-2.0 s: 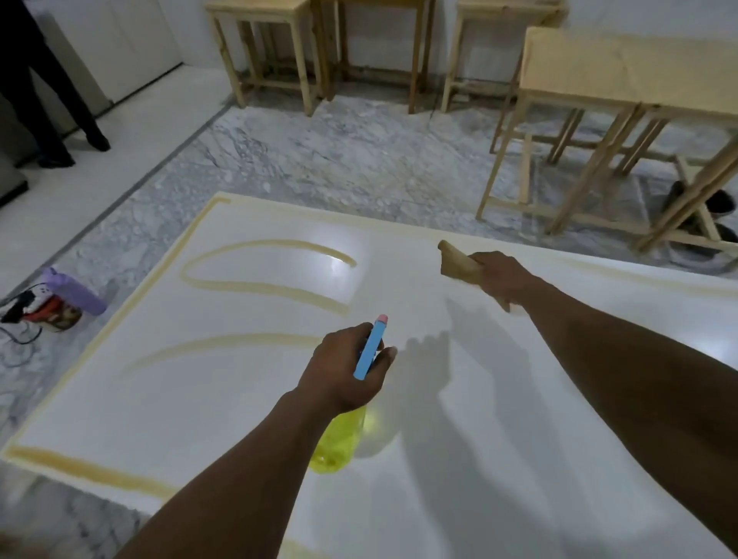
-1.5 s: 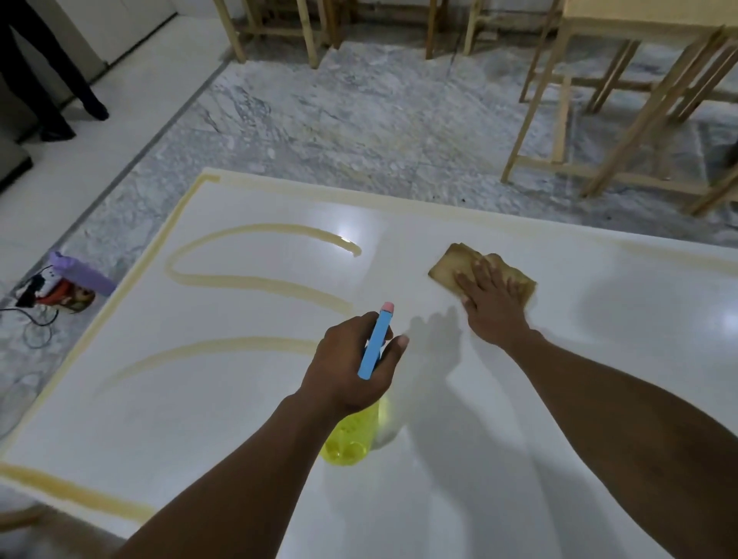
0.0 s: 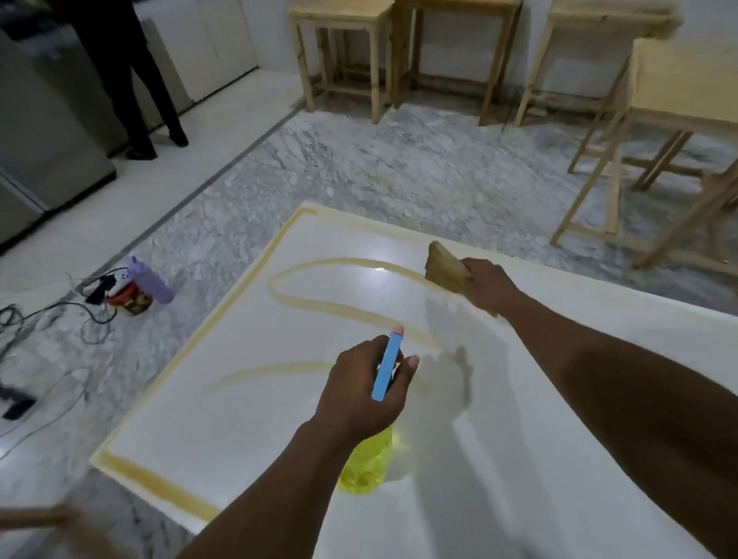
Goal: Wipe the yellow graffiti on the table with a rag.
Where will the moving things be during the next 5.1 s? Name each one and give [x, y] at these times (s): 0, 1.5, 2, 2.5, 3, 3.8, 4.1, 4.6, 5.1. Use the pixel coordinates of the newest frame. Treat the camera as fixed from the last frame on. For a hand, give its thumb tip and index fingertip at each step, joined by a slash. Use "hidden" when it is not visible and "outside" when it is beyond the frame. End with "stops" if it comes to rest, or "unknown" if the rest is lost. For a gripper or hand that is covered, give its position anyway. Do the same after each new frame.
yellow spray bottle with blue trigger head: [368, 447] outside [249, 360] [267, 324] [192, 402] [142, 425] [206, 330] [205, 326] [95, 441]
folded tan rag: [450, 271] [342, 495] [402, 261] [412, 254] [365, 355] [279, 403] [351, 251] [359, 261] [276, 389]
left hand: [414, 353]/[392, 371] [240, 452]/[221, 464] [312, 291]/[290, 303] [322, 269]/[309, 284] [256, 332]/[240, 344] [213, 347]/[199, 359] [260, 268]/[246, 281] [257, 268]/[245, 281] [166, 357]/[151, 371]
right hand: [465, 286]/[455, 277] [358, 482]/[351, 473] [408, 266]/[404, 268] [411, 269]/[404, 256] [366, 393]/[355, 358] [276, 390]/[275, 384] [356, 250]/[349, 246] [357, 280]/[351, 269] [268, 420]/[263, 387]

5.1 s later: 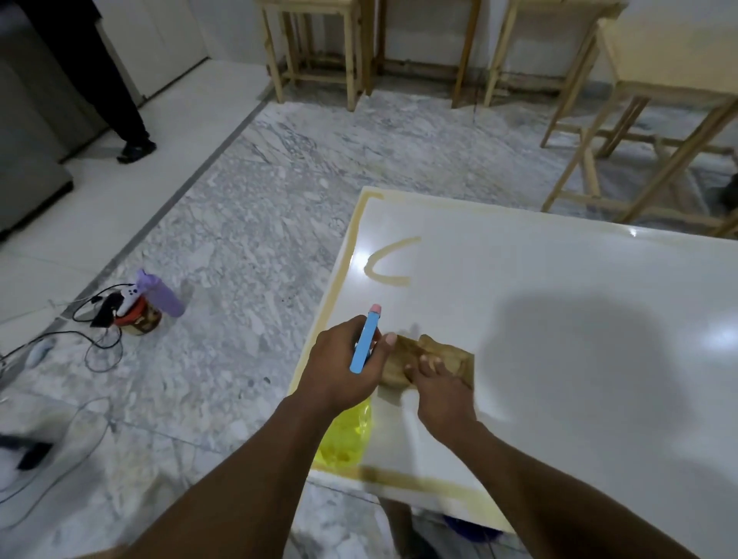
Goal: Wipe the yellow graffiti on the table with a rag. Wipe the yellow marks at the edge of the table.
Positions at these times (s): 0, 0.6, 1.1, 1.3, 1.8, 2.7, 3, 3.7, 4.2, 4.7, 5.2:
yellow spray bottle with blue trigger head: [348, 423] [328, 433] [342, 300] [329, 303] [294, 382] [315, 353] [312, 302] [279, 341] [248, 349] [286, 311] [252, 262]
folded tan rag: [427, 361] [426, 377] [411, 180] [410, 215] [384, 319] [401, 274] [381, 183] [362, 320] [378, 323] [400, 252] [358, 258]
left hand: [393, 331]/[373, 349] [377, 337]/[357, 356] [370, 232]/[354, 250] [354, 239]/[341, 255] [324, 295]/[308, 313] [346, 273]/[330, 291] [332, 234]/[321, 251] [309, 267]/[295, 283] [312, 287]/[295, 295] [361, 278]/[343, 275] [317, 243]/[311, 235]
right hand: [430, 390]/[409, 362] [435, 372]/[416, 354] [420, 189]/[418, 192] [416, 228]/[405, 222] [387, 344]/[372, 320] [406, 267]/[397, 265] [399, 194]/[391, 190] [360, 337]/[354, 327] [399, 306]/[380, 314] [440, 224]/[396, 227] [381, 247]/[357, 240]

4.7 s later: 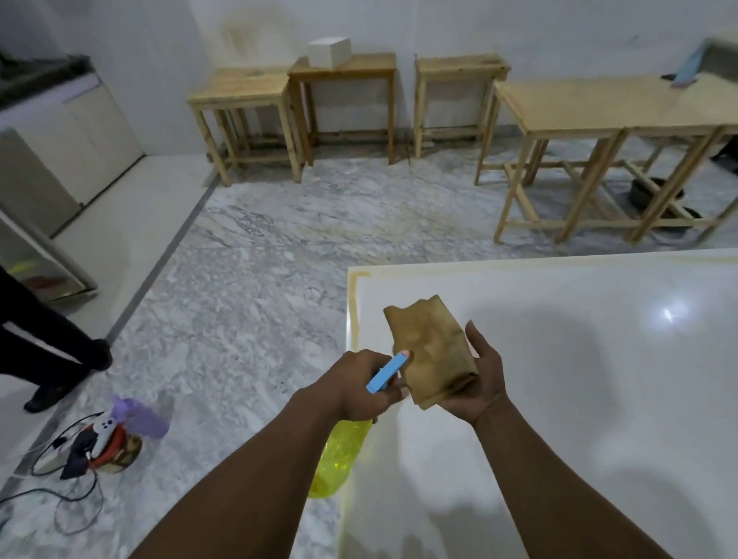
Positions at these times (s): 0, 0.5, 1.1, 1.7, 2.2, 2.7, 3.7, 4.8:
yellow spray bottle with blue trigger head: [343, 441] [284, 389] [277, 350] [285, 304] [289, 311] [287, 341] [276, 480] [320, 429]
folded tan rag: [431, 350] [387, 360] [363, 317] [358, 266] [362, 273] [363, 318] [367, 527] [443, 521]
left hand: [405, 387]/[387, 389] [346, 355]/[336, 348] [320, 305]/[309, 305] [320, 275]/[310, 279] [326, 287]/[319, 288] [318, 318]/[323, 314] [328, 457]/[330, 454] [369, 407]/[376, 407]
right hand: [463, 319]/[418, 325] [407, 345]/[379, 340] [378, 290]/[361, 301] [342, 273]/[354, 274] [346, 275]/[355, 264] [343, 324]/[351, 303] [344, 544]/[348, 485] [481, 517]/[463, 509]

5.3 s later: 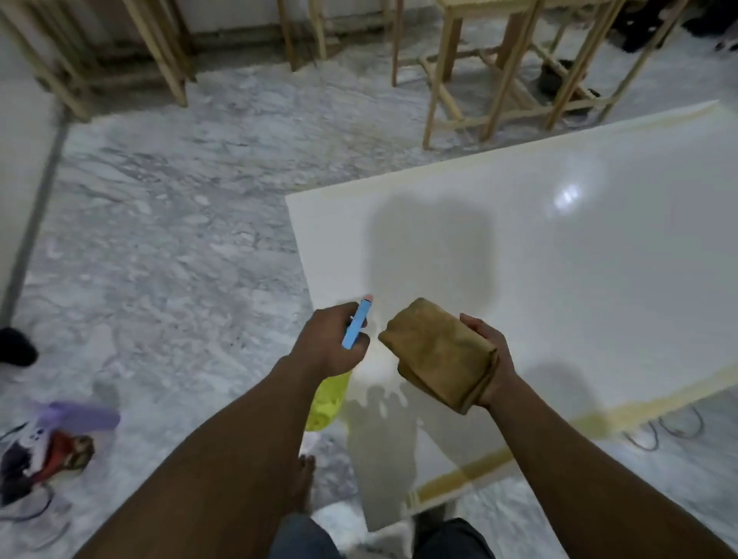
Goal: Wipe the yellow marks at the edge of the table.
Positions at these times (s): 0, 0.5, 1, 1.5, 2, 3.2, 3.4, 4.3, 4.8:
yellow spray bottle with blue trigger head: [330, 391] [345, 546] outside outside outside outside outside outside outside
folded tan rag: [439, 354] [386, 410] [444, 505] [513, 455] [381, 509] [575, 430] [611, 413] outside outside
left hand: [361, 336]/[362, 331] [341, 458]/[334, 450] outside outside outside [688, 502]/[679, 503] [714, 489]/[709, 488] outside outside
right hand: [461, 317]/[435, 327] [380, 362]/[358, 397] [430, 457]/[411, 493] [484, 436]/[492, 455] [403, 541]/[364, 517] [599, 449]/[565, 453] [637, 434]/[604, 436] outside outside

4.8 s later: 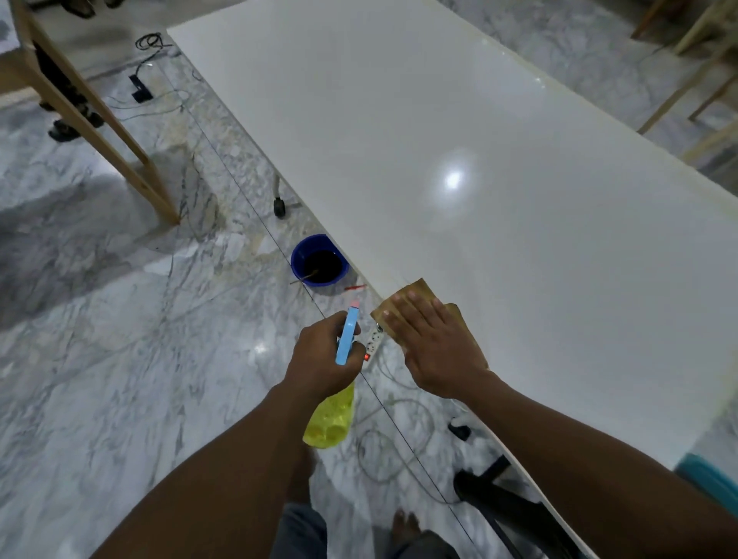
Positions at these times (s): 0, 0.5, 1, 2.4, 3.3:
yellow spray bottle with blue trigger head: [333, 407] [426, 539] outside [566, 398] outside
folded tan rag: [417, 316] [520, 431] [591, 532] outside outside
left hand: [357, 344]/[358, 336] [452, 458]/[456, 448] [490, 495]/[491, 482] [719, 419]/[708, 399] outside
right hand: [411, 350]/[393, 310] [510, 475]/[486, 422] outside/[562, 537] outside outside

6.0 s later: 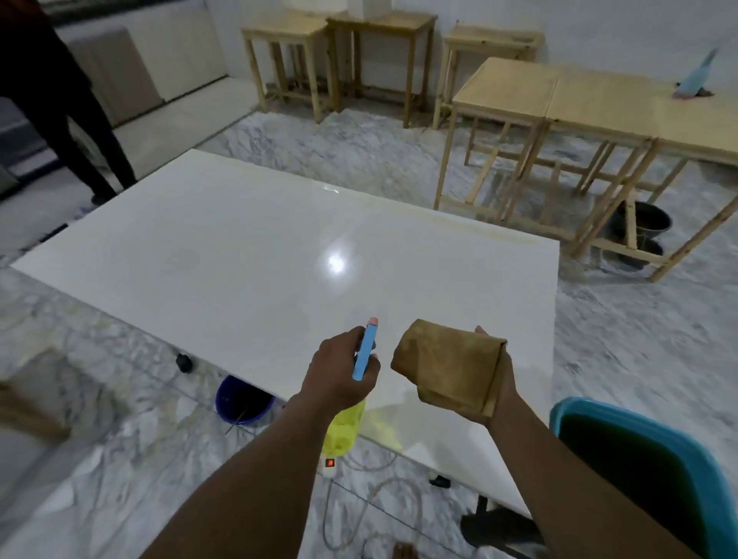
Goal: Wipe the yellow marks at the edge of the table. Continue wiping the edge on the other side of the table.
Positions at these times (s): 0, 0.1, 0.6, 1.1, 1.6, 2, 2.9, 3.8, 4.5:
yellow spray bottle with blue trigger head: [345, 420] [345, 429] [374, 533] outside outside outside outside [584, 150] [456, 126]
folded tan rag: [451, 368] [444, 365] [522, 460] outside outside outside outside [545, 113] hidden
left hand: [374, 355]/[371, 352] [377, 365]/[374, 360] [421, 462]/[419, 456] outside outside outside outside [585, 123]/[577, 123] [444, 111]/[444, 103]
right hand: [478, 332]/[448, 345] [474, 324]/[442, 338] [560, 412]/[523, 435] outside outside outside outside [549, 89]/[534, 108] unknown

